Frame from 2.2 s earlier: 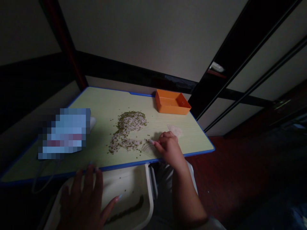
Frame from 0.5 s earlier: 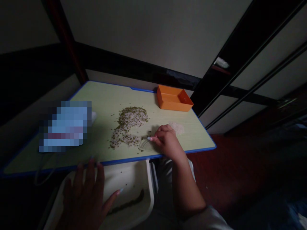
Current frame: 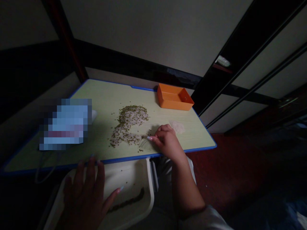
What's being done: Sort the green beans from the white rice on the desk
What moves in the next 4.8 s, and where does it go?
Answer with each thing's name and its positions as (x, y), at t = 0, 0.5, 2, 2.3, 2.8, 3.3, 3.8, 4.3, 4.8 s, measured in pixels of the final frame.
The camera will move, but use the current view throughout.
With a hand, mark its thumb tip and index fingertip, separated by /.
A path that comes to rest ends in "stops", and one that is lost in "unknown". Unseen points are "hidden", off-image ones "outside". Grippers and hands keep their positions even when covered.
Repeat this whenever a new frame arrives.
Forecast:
clear plastic fork: (145, 141) (143, 144) (163, 137) (151, 139) (153, 137) (165, 133) (159, 132) (158, 131) (156, 129)
right hand: (149, 138)/(154, 144) (146, 140)/(152, 146) (166, 133)/(170, 143) (157, 139)/(159, 147) (158, 135)/(159, 142) (170, 133)/(170, 139) (164, 132)/(164, 139) (164, 131)/(164, 138) (162, 127)/(161, 134)

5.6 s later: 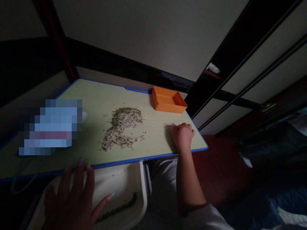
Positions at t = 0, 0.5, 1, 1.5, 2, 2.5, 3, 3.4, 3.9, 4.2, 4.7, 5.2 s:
clear plastic fork: (170, 127) (152, 124) (138, 129) (146, 132) (145, 136) (148, 137) (148, 139) (148, 139) (148, 139) (146, 138) (148, 138) (149, 137)
right hand: (175, 125)/(174, 131) (156, 123)/(158, 129) (142, 128)/(146, 132) (150, 131)/(153, 137) (149, 134)/(153, 141) (153, 136)/(156, 142) (153, 136)/(157, 143) (153, 137)/(156, 144) (153, 137)/(156, 145) (151, 137)/(154, 145) (153, 136)/(156, 144) (155, 134)/(156, 143)

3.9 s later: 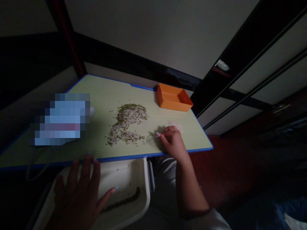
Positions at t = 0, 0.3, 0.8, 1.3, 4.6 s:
clear plastic fork: (152, 136) (150, 135) (152, 134) (153, 134) (153, 112)
left hand: (114, 184)/(96, 163) (112, 182)/(98, 163) (111, 183)/(98, 164) (109, 183)/(98, 165) (105, 180)/(97, 163)
right hand: (157, 134)/(160, 142) (155, 134)/(158, 142) (157, 133)/(159, 141) (159, 131)/(160, 140) (156, 111)/(157, 113)

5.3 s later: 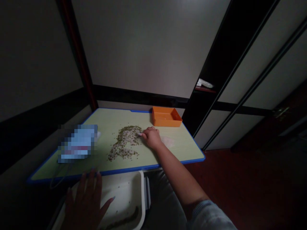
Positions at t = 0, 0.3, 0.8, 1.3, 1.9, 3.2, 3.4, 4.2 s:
clear plastic fork: (138, 134) (136, 138) (134, 141) (132, 143) (130, 145) (138, 138) (138, 138) (141, 135)
right hand: (141, 134)/(142, 137) (138, 138)/(141, 142) (134, 142)/(141, 147) (132, 143)/(137, 148) (131, 144)/(136, 150) (139, 137)/(141, 143) (140, 137)/(142, 142) (143, 135)/(144, 140)

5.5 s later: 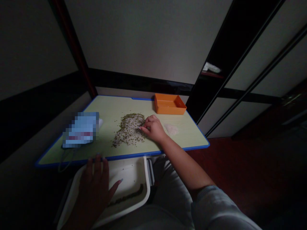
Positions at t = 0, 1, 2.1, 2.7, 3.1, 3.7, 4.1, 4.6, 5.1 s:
clear plastic fork: (137, 129) (136, 128) (134, 133) (135, 131) (140, 125) (135, 131) (137, 128) (141, 123) (138, 126)
right hand: (139, 128)/(143, 131) (138, 125)/(141, 127) (133, 134)/(139, 133) (135, 130)/(141, 131) (142, 124)/(145, 125) (136, 131)/(141, 132) (139, 127)/(143, 129) (143, 123)/(146, 126) (140, 126)/(144, 130)

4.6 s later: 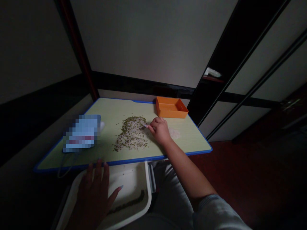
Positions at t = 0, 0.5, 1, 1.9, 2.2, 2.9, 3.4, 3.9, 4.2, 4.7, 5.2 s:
clear plastic fork: (143, 127) (140, 130) (142, 129) (140, 131) (138, 134) (145, 127) (143, 128) (143, 129) (142, 131) (141, 131) (153, 137)
right hand: (145, 126)/(148, 129) (142, 130)/(146, 133) (144, 128)/(147, 132) (142, 131)/(147, 134) (140, 134)/(147, 138) (147, 126)/(150, 132) (145, 128)/(149, 133) (145, 129)/(149, 134) (143, 131)/(148, 135) (144, 131)/(149, 135) (155, 136)/(159, 139)

